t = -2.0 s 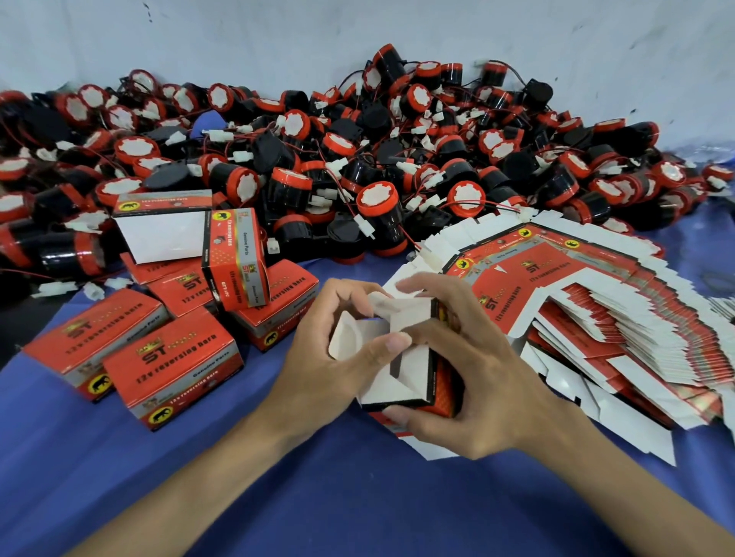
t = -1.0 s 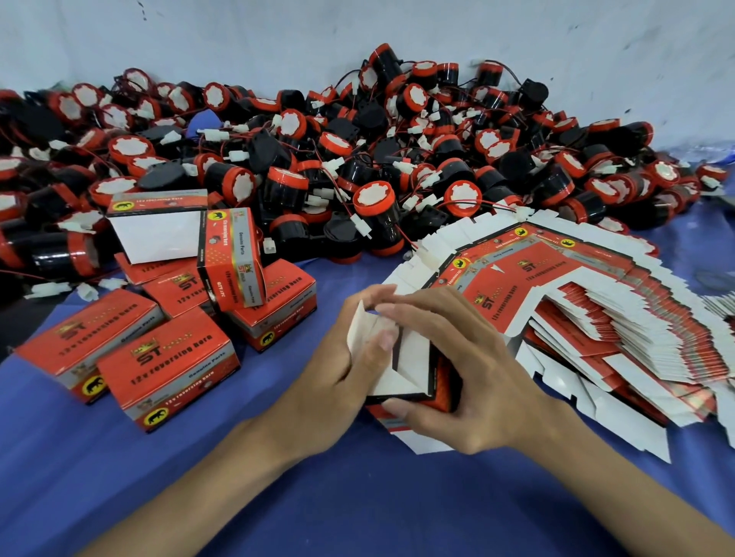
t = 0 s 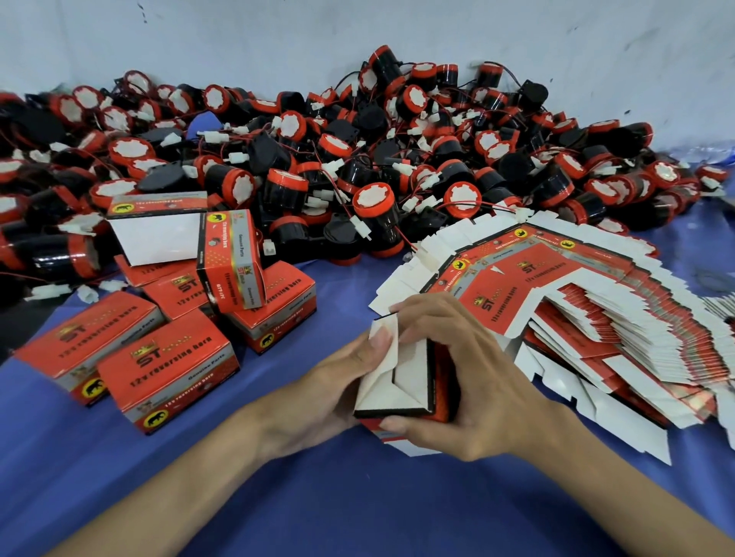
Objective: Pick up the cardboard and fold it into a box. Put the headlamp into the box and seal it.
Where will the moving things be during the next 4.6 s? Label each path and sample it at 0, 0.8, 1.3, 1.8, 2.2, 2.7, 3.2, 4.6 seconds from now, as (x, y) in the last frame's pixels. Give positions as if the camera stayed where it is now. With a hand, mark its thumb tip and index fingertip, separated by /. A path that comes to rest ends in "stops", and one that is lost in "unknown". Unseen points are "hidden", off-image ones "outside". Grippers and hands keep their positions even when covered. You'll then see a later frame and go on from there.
red cardboard box: (404, 377) (402, 368) (338, 296) (349, 315) (365, 312) stops
black and red headlamp: (377, 211) (377, 211) (377, 211) (376, 208) (418, 175) (434, 248) (393, 271) (354, 318)
left hand: (411, 327)/(434, 325) (415, 354)/(434, 335) (355, 348)/(394, 277) (356, 317)/(349, 278) (385, 328)/(362, 278) (377, 331)/(351, 251) (381, 323)/(354, 246) (389, 347)/(349, 249)
right hand: (376, 411)/(398, 328) (370, 413)/(397, 324) (424, 278)/(416, 263) (357, 230)/(393, 193) (391, 183)/(419, 163) (437, 228)/(464, 198) (368, 265)/(379, 211) (344, 332)/(373, 314)

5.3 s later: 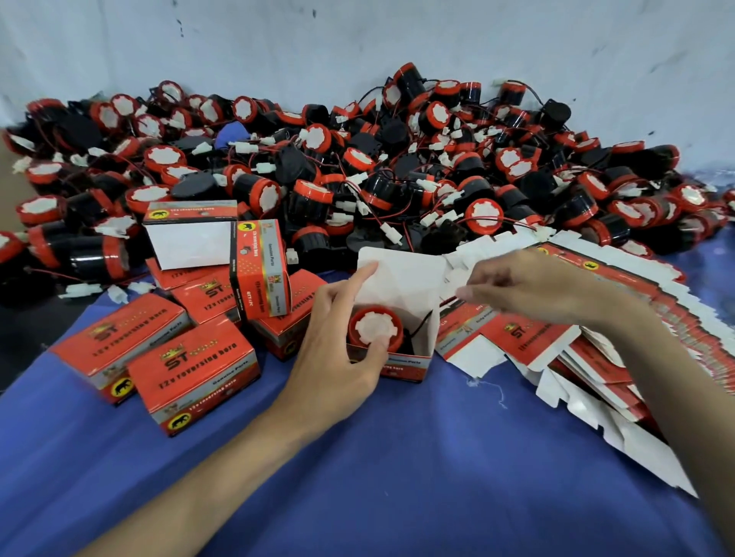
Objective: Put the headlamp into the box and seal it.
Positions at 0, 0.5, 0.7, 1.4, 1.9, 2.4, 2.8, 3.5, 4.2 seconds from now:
red cardboard box: (393, 322) (393, 328) (396, 310) (400, 308) (399, 311) (396, 326) (392, 328) (391, 351) (393, 353)
black and red headlamp: (376, 330) (381, 330) hidden hidden hidden (394, 332) hidden hidden hidden
left hand: (389, 331)/(382, 266) (382, 340)/(374, 254) (381, 342)/(371, 251) (379, 331)/(371, 252) (373, 306)/(346, 243) (379, 299)/(395, 279) (366, 328)/(359, 279) (390, 337)/(396, 302) (384, 352)/(395, 317)
right hand: (452, 286)/(468, 304) (381, 298)/(366, 297) (362, 317)/(359, 306) (365, 334)/(362, 335) (365, 331)/(352, 324) (426, 295)/(420, 287) (421, 327)/(431, 316) (409, 340)/(399, 314) (415, 354)/(412, 327)

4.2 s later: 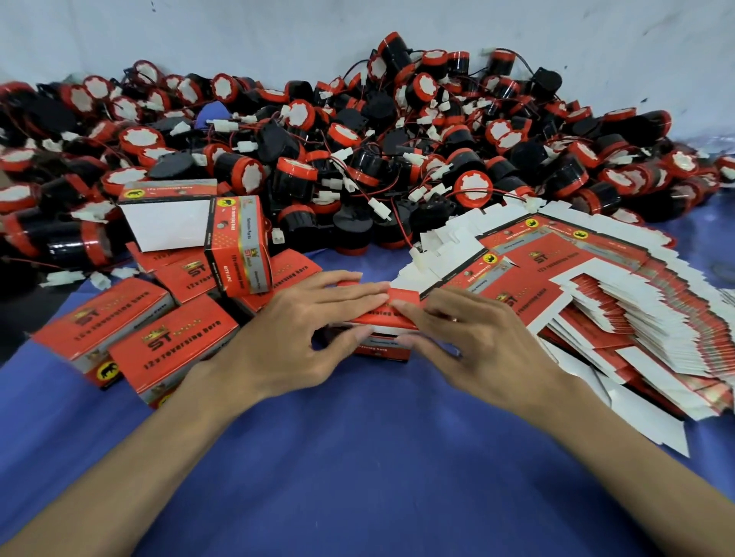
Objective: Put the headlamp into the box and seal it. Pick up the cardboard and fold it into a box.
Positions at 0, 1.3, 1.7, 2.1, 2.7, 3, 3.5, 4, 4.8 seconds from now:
red cardboard box: (379, 324) (387, 309) (383, 311) (293, 241) (258, 240) stops
red cardboard box: hidden hidden hidden hidden (443, 258) (398, 309) (396, 335) (322, 237) (395, 327)
flat red cardboard blank: hidden hidden hidden hidden (458, 255) (416, 302) (417, 366) (411, 331) (517, 289)
left hand: (371, 326)/(383, 291) (376, 322)/(383, 288) (383, 336)/(370, 281) (305, 280)/(320, 245) (380, 296)/(379, 246) (339, 264)/(383, 269) (396, 361)/(404, 328) (318, 275)/(319, 253) (389, 331)/(408, 316)
right hand: (403, 326)/(400, 300) (401, 314)/(385, 296) (429, 297)/(427, 275) (466, 298)/(488, 266) (514, 243)/(534, 227) (479, 267)/(476, 241) (400, 371)/(401, 254) (424, 311)/(472, 227) (378, 397)/(398, 247)

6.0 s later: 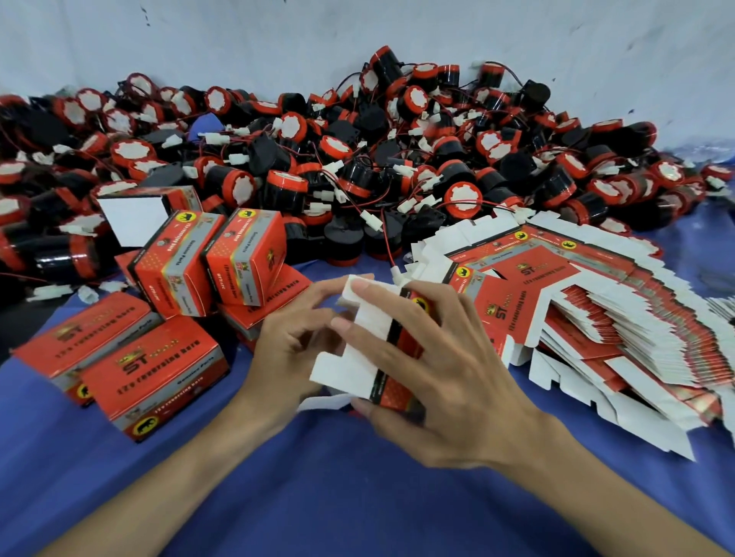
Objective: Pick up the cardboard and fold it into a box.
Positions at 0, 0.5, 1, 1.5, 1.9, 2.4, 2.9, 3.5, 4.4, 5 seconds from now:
red cardboard box: (379, 345) (385, 357) (388, 360) (382, 367) (382, 370) (392, 373) (396, 365) (383, 375) (352, 317) (361, 319)
left hand: (364, 333)/(377, 313) (343, 364)/(383, 306) (355, 367)/(383, 305) (377, 337)/(366, 324) (358, 339)/(344, 312) (390, 353)/(402, 320) (406, 359)/(428, 335) (387, 356)/(427, 334) (355, 315)/(335, 262) (388, 367)/(354, 286)
right hand: (352, 385)/(340, 314) (367, 376)/(379, 338) (376, 368)/(396, 346) (378, 370)/(379, 352) (375, 369)/(368, 299) (370, 368)/(386, 326) (379, 387)/(409, 322) (356, 412)/(380, 327) (431, 196)/(419, 225) (462, 235)/(468, 216)

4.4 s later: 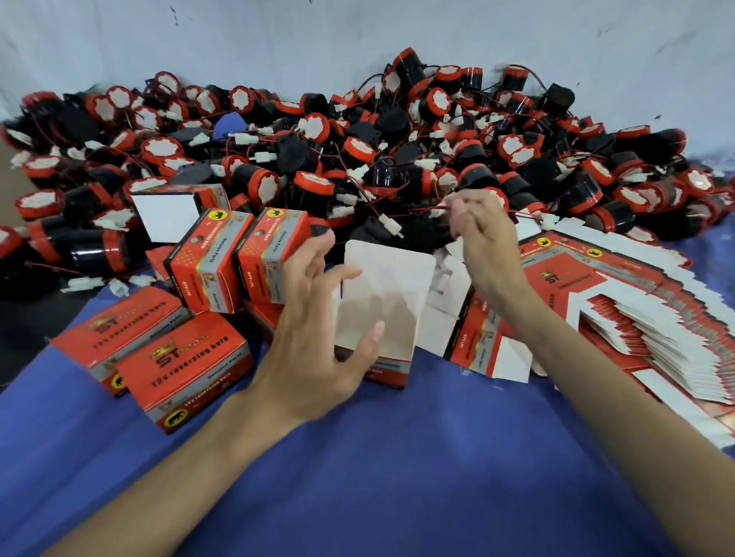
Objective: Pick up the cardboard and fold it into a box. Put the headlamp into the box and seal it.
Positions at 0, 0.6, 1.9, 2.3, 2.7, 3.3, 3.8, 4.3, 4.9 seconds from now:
red cardboard box: (379, 319) (388, 322) (396, 313) (390, 317) (392, 315) (395, 314) (389, 314) (393, 310) (396, 321)
black and red headlamp: hidden (479, 281) (394, 325) (385, 326) (382, 325) (389, 323) (375, 324) (376, 325) (383, 339)
left hand: (382, 318)/(364, 264) (415, 371)/(381, 289) (413, 369)/(386, 280) (416, 367)/(388, 278) (410, 365)/(380, 281) (406, 333)/(378, 274) (409, 335)/(379, 274) (408, 344)/(384, 288) (378, 331)/(380, 281)
right hand: (458, 201)/(445, 229) (487, 240)/(493, 221) (407, 285)/(413, 252) (413, 320)/(354, 313) (395, 311)/(394, 312) (403, 277)/(425, 287) (363, 314)/(367, 312) (359, 321)/(359, 307) (376, 291)/(390, 314)

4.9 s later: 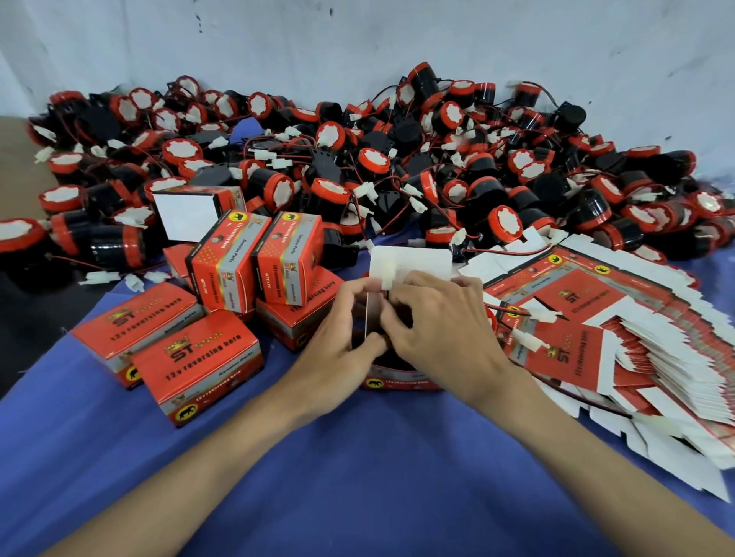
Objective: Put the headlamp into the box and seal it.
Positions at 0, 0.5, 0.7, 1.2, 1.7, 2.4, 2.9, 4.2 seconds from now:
red cardboard box: (404, 327) (404, 327) (406, 329) (407, 330) (404, 332) (407, 334) (410, 348) (394, 362)
black and red headlamp: (390, 345) (396, 348) (394, 349) (403, 353) (404, 350) (398, 344) (427, 357) hidden
left hand: (385, 336)/(390, 287) (397, 309)/(380, 287) (377, 293)/(389, 294) (387, 352)/(366, 319) (385, 324)/(370, 317) (391, 317)/(379, 307) (411, 333)/(409, 278) (412, 360)/(415, 312)
right hand: (385, 296)/(398, 320) (378, 311)/(371, 335) (372, 285)/(393, 343) (369, 314)/(376, 324) (366, 339)/(377, 353) (398, 375)/(376, 355) (462, 315)/(456, 309) (419, 361)/(413, 324)

